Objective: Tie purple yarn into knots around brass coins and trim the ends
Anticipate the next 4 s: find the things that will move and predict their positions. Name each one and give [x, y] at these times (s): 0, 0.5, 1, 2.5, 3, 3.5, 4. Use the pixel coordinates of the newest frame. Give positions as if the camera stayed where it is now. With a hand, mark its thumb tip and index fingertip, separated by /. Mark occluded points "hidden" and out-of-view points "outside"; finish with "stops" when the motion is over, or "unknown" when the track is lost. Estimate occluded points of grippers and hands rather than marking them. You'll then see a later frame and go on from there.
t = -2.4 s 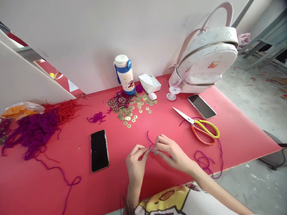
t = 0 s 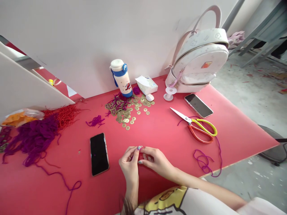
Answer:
brass coin charm with purple yarn: [139, 150] [141, 151] [146, 151] [148, 154] [149, 155] stops
left hand: [139, 147]/[140, 149] [143, 148]/[144, 149] [149, 149]/[152, 149] [150, 152]/[155, 152] [149, 152]/[153, 154] [151, 154]/[156, 156] [151, 153]/[155, 155]
right hand: [138, 161]/[138, 158] [145, 154]/[145, 158] [152, 139]/[152, 143] [148, 154]/[152, 150] [153, 150]/[152, 152] [156, 149]/[157, 152] [155, 150]/[156, 153]

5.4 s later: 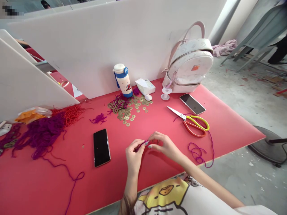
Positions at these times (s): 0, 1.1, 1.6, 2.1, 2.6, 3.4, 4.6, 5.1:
left hand: [146, 142]/[147, 144] [146, 142]/[146, 141] [149, 145]/[149, 142] [148, 143]/[150, 144] [143, 141]/[145, 142] [140, 142]/[144, 142] [139, 140]/[140, 141] [140, 141]/[143, 140]
right hand: [148, 144]/[149, 144] [146, 148]/[142, 140] [157, 131]/[156, 140] [159, 127]/[156, 130] [144, 147]/[145, 148] [145, 144]/[146, 148] [141, 149]/[139, 147] [145, 142]/[143, 145]

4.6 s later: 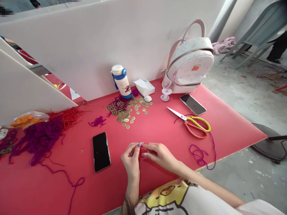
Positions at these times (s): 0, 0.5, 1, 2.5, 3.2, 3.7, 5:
brass coin charm with purple yarn: [139, 147] [140, 146] [146, 145] [147, 147] [147, 146] [149, 146] [148, 148]
left hand: [139, 144]/[141, 145] [141, 144]/[143, 143] [146, 145]/[149, 144] [147, 145]/[151, 145] [146, 145]/[150, 145] [148, 146]/[151, 147] [149, 148]/[149, 146]
right hand: [142, 154]/[140, 151] [146, 146]/[143, 149] [151, 137]/[149, 141] [147, 144]/[149, 144] [150, 140]/[149, 141] [160, 130]/[166, 143] [151, 152]/[147, 145]

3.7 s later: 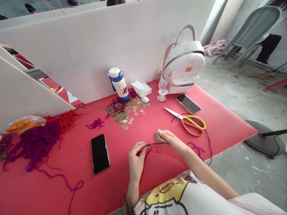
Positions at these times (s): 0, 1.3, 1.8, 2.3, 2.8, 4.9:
brass coin charm with purple yarn: [147, 146] [147, 148] [147, 149] [151, 151] [147, 149] [142, 154]
left hand: [146, 146]/[149, 146] [147, 148]/[148, 146] [148, 148]/[147, 144] [154, 151]/[154, 150] [148, 146]/[150, 151] outside
right hand: [158, 129]/[163, 141] [149, 151]/[146, 144] [159, 132]/[159, 137] [159, 125]/[159, 131] [162, 124]/[165, 130] [152, 138]/[149, 137]

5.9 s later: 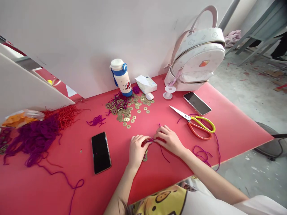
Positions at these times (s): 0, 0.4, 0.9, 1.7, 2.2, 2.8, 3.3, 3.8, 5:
brass coin charm with purple yarn: [147, 147] [148, 146] [146, 143] [149, 143] [147, 142] [152, 148] [143, 142] [142, 139] [140, 138]
left hand: [150, 141]/[152, 140] [150, 140]/[152, 142] [147, 138]/[147, 140] [149, 141]/[150, 145] [147, 139]/[148, 142] [157, 147]/[155, 149] [144, 136]/[142, 137] [142, 136]/[143, 138] [140, 136]/[140, 138]
right hand: [154, 138]/[154, 139] [154, 141]/[154, 142] [156, 143]/[154, 144] [152, 135]/[152, 138] [146, 144]/[148, 144] [155, 131]/[159, 139] [150, 138]/[147, 138] [143, 145]/[141, 142] [142, 145]/[140, 140]

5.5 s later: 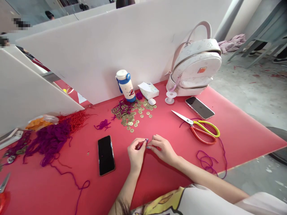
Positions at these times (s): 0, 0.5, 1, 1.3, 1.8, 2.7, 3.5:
brass coin charm with purple yarn: [144, 143] [148, 143] [150, 142] stops
left hand: [146, 140]/[147, 141] [150, 142]/[152, 143] [151, 144]/[154, 144] [149, 142]/[151, 143] [150, 143]/[153, 145] [150, 143]/[153, 144] [150, 142]/[151, 142]
right hand: [148, 145]/[148, 149] [155, 137]/[153, 140] [154, 136]/[154, 140] [153, 138]/[152, 140] [152, 140]/[153, 142] [154, 143]/[154, 143] [163, 129]/[161, 134]

